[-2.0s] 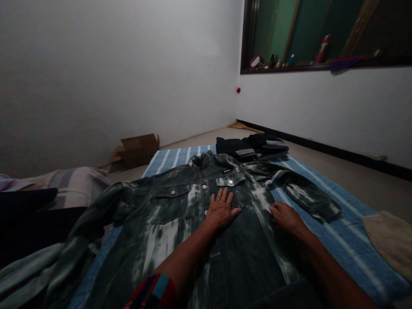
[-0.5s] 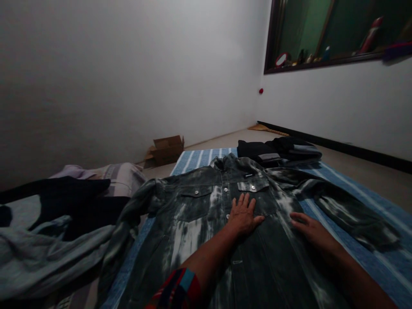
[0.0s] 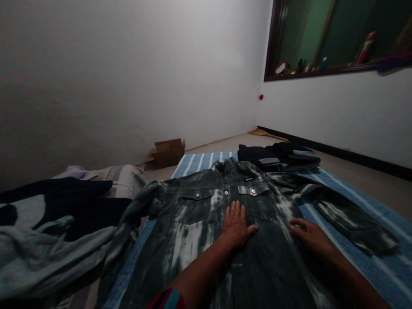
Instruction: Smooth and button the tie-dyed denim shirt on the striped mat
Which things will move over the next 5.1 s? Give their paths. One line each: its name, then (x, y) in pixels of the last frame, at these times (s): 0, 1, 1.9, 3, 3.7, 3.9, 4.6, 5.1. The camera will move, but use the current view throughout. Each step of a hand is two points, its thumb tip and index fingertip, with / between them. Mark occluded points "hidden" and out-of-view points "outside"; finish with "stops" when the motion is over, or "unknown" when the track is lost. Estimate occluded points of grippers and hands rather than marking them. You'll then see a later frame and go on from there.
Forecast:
green tie-dyed denim shirt: (229, 234) (229, 234) (229, 234) (230, 234) (230, 240) (224, 240) (208, 239) (211, 239)

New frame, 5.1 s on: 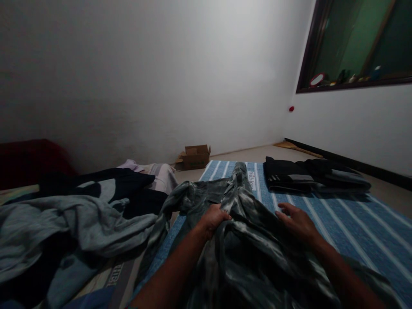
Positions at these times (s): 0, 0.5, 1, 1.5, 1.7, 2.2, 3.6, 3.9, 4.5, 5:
green tie-dyed denim shirt: (232, 245) (235, 245) (234, 245) (234, 242) (234, 241) (239, 240) (254, 233) (252, 230) (249, 228) (248, 227)
left hand: (230, 220)/(233, 213) (235, 220)/(238, 213) (232, 221)/(234, 215) (238, 218)/(240, 214) (252, 213)/(254, 214) (266, 214)/(266, 214) (304, 244)/(305, 245) (305, 247)/(308, 247) (306, 248)/(306, 249) (307, 248)/(304, 248)
right hand: (275, 213)/(275, 209) (272, 223)/(272, 232) (270, 223)/(271, 234) (268, 207)/(267, 212) (263, 194)/(263, 194) (268, 196)/(267, 206) (333, 200)/(330, 201) (308, 205)/(305, 205) (301, 218)/(301, 216) (302, 218)/(300, 216)

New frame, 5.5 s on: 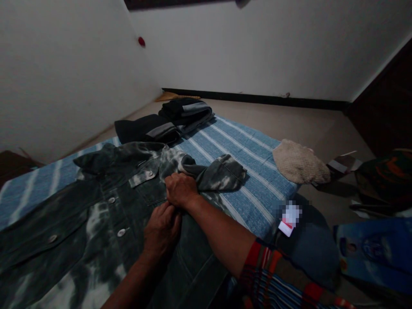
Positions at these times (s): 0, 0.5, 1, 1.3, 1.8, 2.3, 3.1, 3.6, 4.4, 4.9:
green tie-dyed denim shirt: (127, 242) (128, 242) (126, 243) (124, 247) (116, 259) (120, 250) (134, 232) (116, 241) (102, 245) (99, 246)
left hand: (178, 212)/(180, 211) (179, 212)/(180, 212) (178, 213)/(181, 212) (163, 219)/(167, 210) (162, 239)/(145, 220) (79, 209)/(84, 202) (82, 173)/(84, 179) (52, 196)/(64, 202) (40, 187)/(46, 167) (48, 193)/(49, 194)
right hand: (168, 187)/(169, 185) (168, 186)/(169, 186) (168, 187)/(169, 186) (168, 189)/(170, 189) (171, 190)/(172, 193) (188, 152)/(188, 146) (97, 202)/(99, 198) (71, 183)/(77, 184) (104, 199)/(112, 202) (115, 185)/(115, 175)

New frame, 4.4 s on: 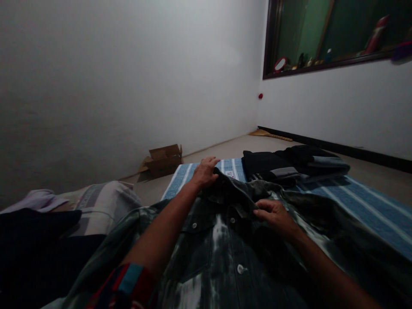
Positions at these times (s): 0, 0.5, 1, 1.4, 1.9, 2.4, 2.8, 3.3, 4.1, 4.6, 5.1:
left hand: (215, 176)/(220, 164) (223, 184)/(220, 184) (229, 192)/(218, 190) (226, 189)/(223, 190) (222, 190)/(222, 190) (238, 197)/(238, 197) (233, 194)/(233, 193) (227, 184)/(229, 186) (216, 186)/(217, 177) (202, 187)/(205, 186) (204, 190)/(206, 187)
right hand: (255, 212)/(255, 218) (259, 202)/(256, 191) (243, 191)/(240, 193) (246, 192)/(245, 192) (253, 195)/(251, 192) (252, 190)/(252, 186) (249, 194)/(250, 182) (257, 200)/(250, 185) (242, 186)/(239, 187) (246, 185)/(241, 187) (248, 178)/(241, 175)

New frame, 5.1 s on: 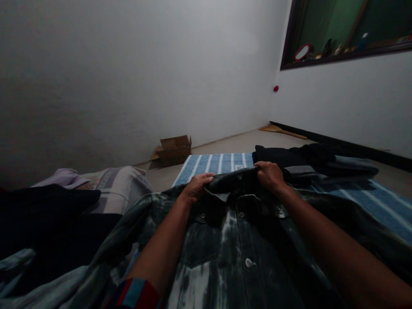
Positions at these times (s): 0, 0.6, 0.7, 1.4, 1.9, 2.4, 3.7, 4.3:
left hand: (214, 180)/(216, 177) (210, 194)/(209, 187) (209, 195)/(209, 185) (209, 185)/(205, 173) (212, 188)/(209, 184) (210, 188)/(212, 185) (215, 184)/(224, 179) (221, 184)/(221, 184)
right hand: (260, 172)/(252, 168) (259, 169)/(251, 164) (259, 168)/(251, 164) (248, 168)/(242, 163) (236, 169)/(230, 169) (237, 166)/(229, 165) (237, 161)/(230, 158) (237, 160)/(233, 157)

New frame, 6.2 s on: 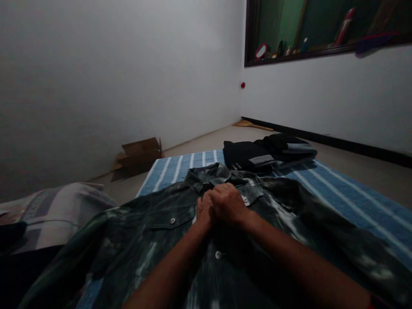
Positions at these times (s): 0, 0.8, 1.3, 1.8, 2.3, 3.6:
green tie-dyed denim shirt: (218, 249) (215, 242) (219, 243) (221, 240) (223, 247) (218, 252)
left hand: (219, 200)/(219, 197) (211, 185)/(210, 188) (214, 182)/(215, 177) (214, 175)/(213, 170) (222, 188)/(223, 184) (202, 192)/(206, 177)
right hand: (212, 200)/(211, 200) (220, 166)/(219, 167) (220, 183)/(218, 177) (232, 260)/(231, 251) (241, 271)/(242, 266) (243, 274)/(240, 281)

